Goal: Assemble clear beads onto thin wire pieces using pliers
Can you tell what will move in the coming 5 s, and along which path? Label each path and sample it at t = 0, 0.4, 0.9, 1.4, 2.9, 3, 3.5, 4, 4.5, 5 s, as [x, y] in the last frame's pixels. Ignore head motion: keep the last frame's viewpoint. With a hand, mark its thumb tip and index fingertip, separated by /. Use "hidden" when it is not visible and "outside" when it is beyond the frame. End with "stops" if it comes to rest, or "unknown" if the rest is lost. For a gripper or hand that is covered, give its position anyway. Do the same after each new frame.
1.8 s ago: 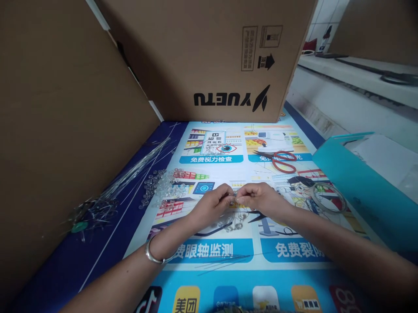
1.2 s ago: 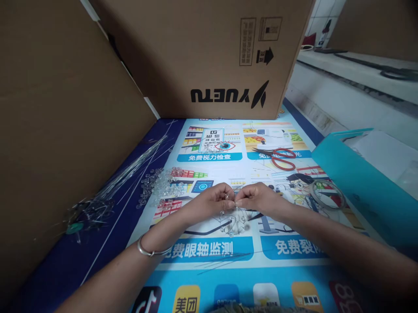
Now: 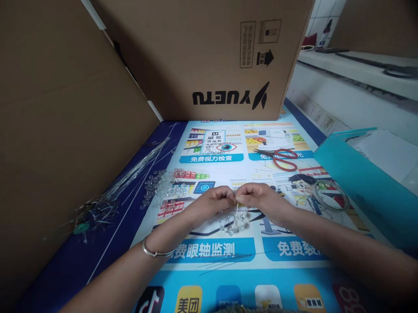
yellow-handled pliers: [260, 215] hidden hidden hidden hidden hidden [266, 213] [272, 201] stops
left hand: [234, 202]/[233, 203] [235, 204]/[233, 207] [236, 201]/[232, 205] [235, 195]/[232, 206] [239, 202]/[236, 210] [238, 202]/[236, 209] [235, 198]/[236, 201] [234, 196]/[234, 200] [233, 192]/[234, 196] [235, 198]/[237, 202]
right hand: [239, 197]/[239, 201] [239, 203]/[237, 206] [239, 199]/[237, 202] [240, 204]/[235, 204] [239, 200]/[239, 199] [239, 199]/[239, 198] [270, 224]/[264, 208] [272, 204]/[270, 201] [275, 198]/[261, 198] [275, 210]/[267, 196]

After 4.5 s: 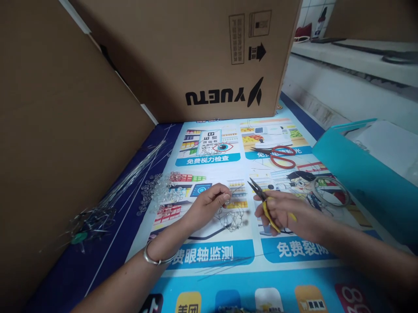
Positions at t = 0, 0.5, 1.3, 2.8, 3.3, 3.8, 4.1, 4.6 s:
wire ornament with clear beads: [233, 217] [236, 219] [239, 224] [240, 224] [240, 225] [240, 225] [239, 226] [231, 237]
yellow-handled pliers: [265, 199] [266, 200] [261, 211] [256, 212] [256, 212] [256, 212] [255, 212] [254, 216]
left hand: [229, 194]/[230, 198] [230, 200]/[234, 204] [235, 205]/[238, 208] [235, 204]/[238, 206] [235, 204]/[238, 206] [234, 203]/[238, 207] [234, 204]/[238, 207] [234, 211]/[236, 213]
right hand: [271, 198]/[258, 199] [272, 211]/[263, 197] [266, 219]/[259, 207] [266, 221]/[258, 209] [266, 219]/[259, 210] [266, 220]/[259, 208] [266, 221]/[258, 208] [264, 220]/[257, 212]

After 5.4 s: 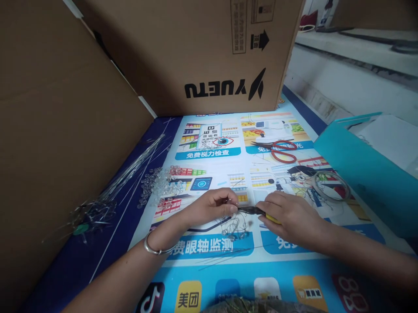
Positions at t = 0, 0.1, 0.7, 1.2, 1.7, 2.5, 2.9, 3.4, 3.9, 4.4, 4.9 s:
yellow-handled pliers: [257, 210] [257, 209] [257, 208] [259, 207] [260, 206] [257, 207] [256, 209] [258, 211] [262, 210] [263, 207] [263, 201]
left hand: [237, 209]/[238, 207] [238, 212]/[238, 207] [236, 203]/[238, 207] [235, 201]/[236, 204] [234, 202]/[236, 203] [236, 203]/[239, 205] [235, 204]/[239, 207] [236, 206]/[238, 209] [232, 204]/[238, 206] [231, 207]/[233, 208] [233, 204]/[234, 205]

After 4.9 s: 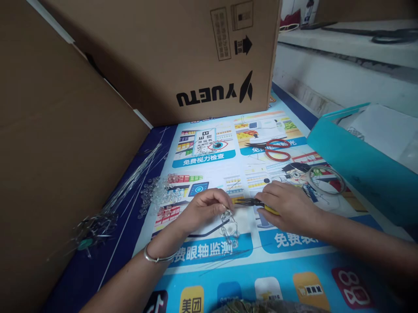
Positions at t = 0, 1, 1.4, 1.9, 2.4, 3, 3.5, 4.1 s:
wire ornament with clear beads: [229, 226] [235, 218] [237, 216] [239, 216] [242, 216] [245, 219] [244, 222] [246, 223]
yellow-handled pliers: [256, 202] [240, 200] stops
left hand: [227, 207]/[228, 208] [228, 196]/[226, 199] [228, 194]/[227, 198] [228, 194]/[227, 197] [228, 197]/[226, 197] [236, 204]/[235, 205] [235, 203]/[236, 206] [238, 210]/[243, 208]
right hand: [262, 211]/[258, 201] [241, 223]/[239, 210] [245, 206]/[243, 208] [249, 197]/[245, 204] [250, 193]/[250, 201] [248, 199]/[248, 206] [249, 204]/[249, 210] [249, 204]/[249, 210]

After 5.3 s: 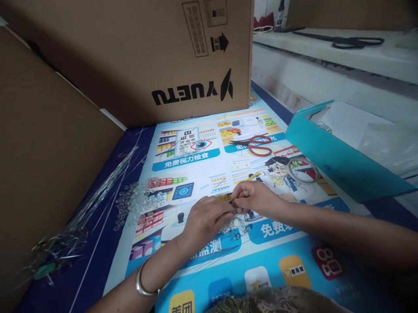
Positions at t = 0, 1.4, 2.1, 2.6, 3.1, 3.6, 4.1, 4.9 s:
wire ornament with clear beads: [236, 225] [230, 217] [231, 215] [228, 219] [231, 222] [228, 218] [226, 215] [217, 212]
yellow-handled pliers: [227, 197] [227, 197] [227, 197] [227, 197] [227, 197] [227, 197] [227, 197] [248, 186]
left hand: [231, 214]/[235, 210] [217, 207]/[226, 203] [216, 204]/[224, 200] [218, 206]/[224, 206] [222, 211]/[229, 209] [220, 203]/[221, 201] [219, 201]/[220, 205] [210, 192]/[212, 197]
right hand: [234, 203]/[235, 200] [244, 208]/[229, 199] [244, 207]/[232, 201] [242, 208]/[228, 199] [242, 211]/[227, 199] [243, 210]/[231, 203] [241, 205]/[233, 199] [254, 194]/[251, 185]

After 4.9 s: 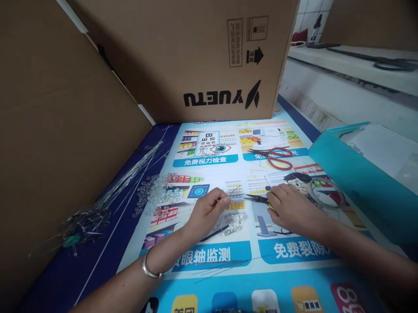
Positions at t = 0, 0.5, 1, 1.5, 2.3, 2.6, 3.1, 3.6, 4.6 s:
wire ornament with clear beads: [233, 222] [233, 220] [234, 226] [234, 228] [234, 230] [234, 231] [234, 230] [234, 228] [237, 230]
yellow-handled pliers: [265, 200] [256, 210] [254, 212] [255, 216] [255, 217] [256, 218] [256, 218] [258, 223] [269, 217]
left hand: [228, 199]/[229, 204] [228, 199]/[228, 204] [232, 203]/[232, 208] [232, 206]/[231, 211] [232, 205]/[231, 210] [233, 206]/[231, 210] [233, 208]/[233, 212] [226, 205]/[226, 211] [224, 207]/[226, 214]
right hand: [269, 209]/[267, 199] [260, 220]/[257, 208] [260, 222]/[258, 211] [262, 226]/[259, 216] [263, 225]/[259, 218] [263, 225]/[259, 218] [262, 228]/[260, 218] [267, 235]/[260, 219] [275, 230]/[269, 214]

